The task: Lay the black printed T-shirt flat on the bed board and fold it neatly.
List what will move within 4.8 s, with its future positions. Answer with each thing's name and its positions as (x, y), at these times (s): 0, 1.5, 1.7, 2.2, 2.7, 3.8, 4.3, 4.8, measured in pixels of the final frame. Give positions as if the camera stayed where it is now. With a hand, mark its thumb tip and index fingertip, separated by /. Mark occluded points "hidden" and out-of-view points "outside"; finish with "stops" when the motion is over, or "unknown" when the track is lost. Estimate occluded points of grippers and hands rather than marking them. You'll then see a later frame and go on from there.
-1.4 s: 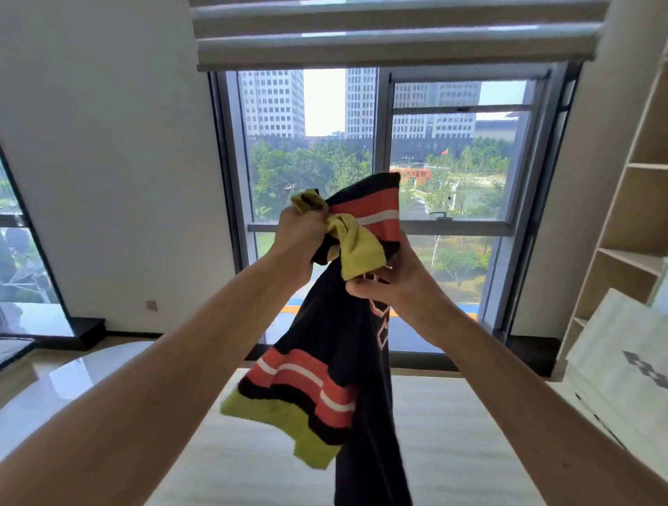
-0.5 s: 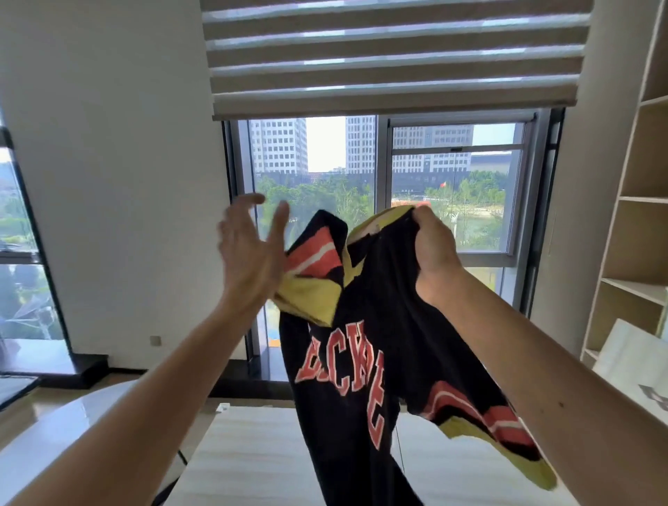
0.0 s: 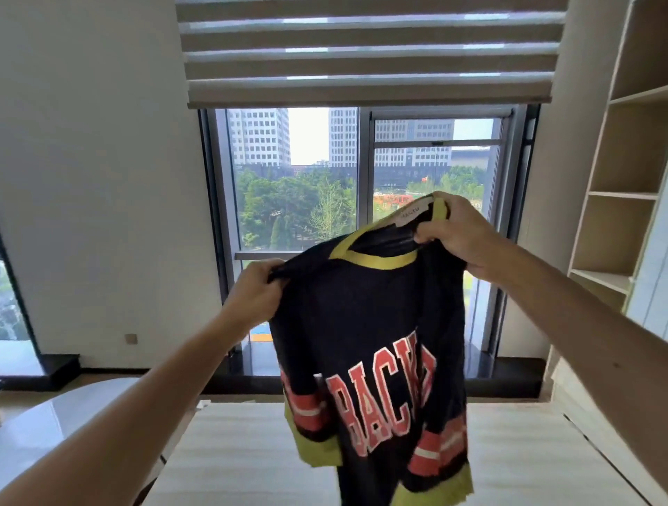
black printed T-shirt: (376, 381) outside outside outside outside outside outside outside
left hand: (286, 277)/(304, 281) (302, 408)/(302, 409) (321, 477)/(317, 460) outside outside outside outside outside
right hand: (412, 241)/(408, 222) (400, 417)/(399, 413) (380, 470)/(391, 448) outside outside outside/(388, 504) outside outside

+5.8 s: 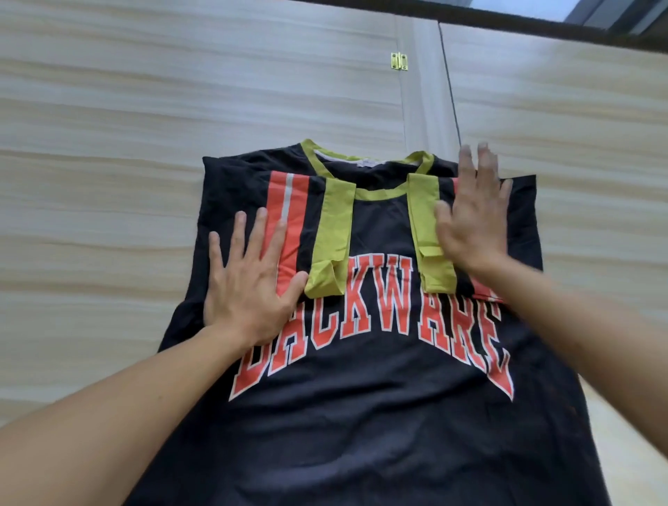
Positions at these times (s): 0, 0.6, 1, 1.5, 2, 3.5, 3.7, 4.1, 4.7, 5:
black printed T-shirt: (371, 381) (362, 377) (374, 437) outside outside outside outside (357, 428) (384, 486) outside
left hand: (301, 267)/(277, 213) (292, 185)/(264, 155) (293, 196)/(270, 189) outside outside outside (206, 486)/(237, 454) (307, 471)/(299, 381) (287, 496)/(267, 475) outside
right hand: (446, 200)/(470, 151) (463, 207)/(476, 169) (495, 232)/(497, 213) outside outside outside (601, 452)/(576, 423) (430, 452)/(445, 381) (516, 482)/(508, 453) outside

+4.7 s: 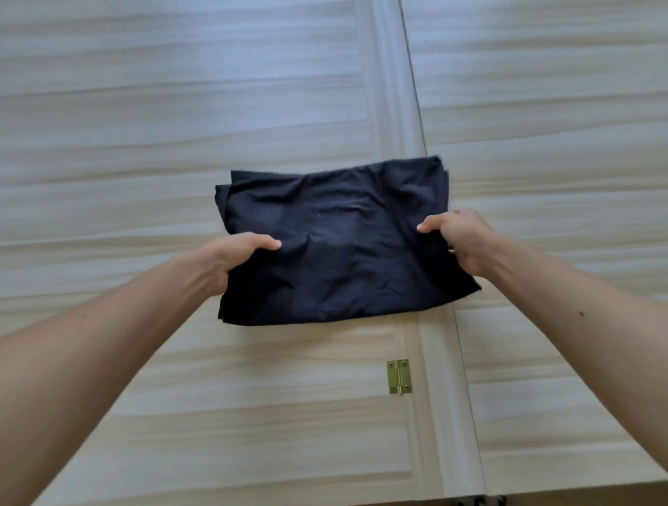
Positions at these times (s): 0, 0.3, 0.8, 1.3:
black printed T-shirt: (342, 245) (475, 254) outside outside
left hand: (284, 248)/(274, 251) (392, 226)/(393, 220) outside outside
right hand: (421, 230)/(422, 223) (565, 262)/(554, 238) outside outside

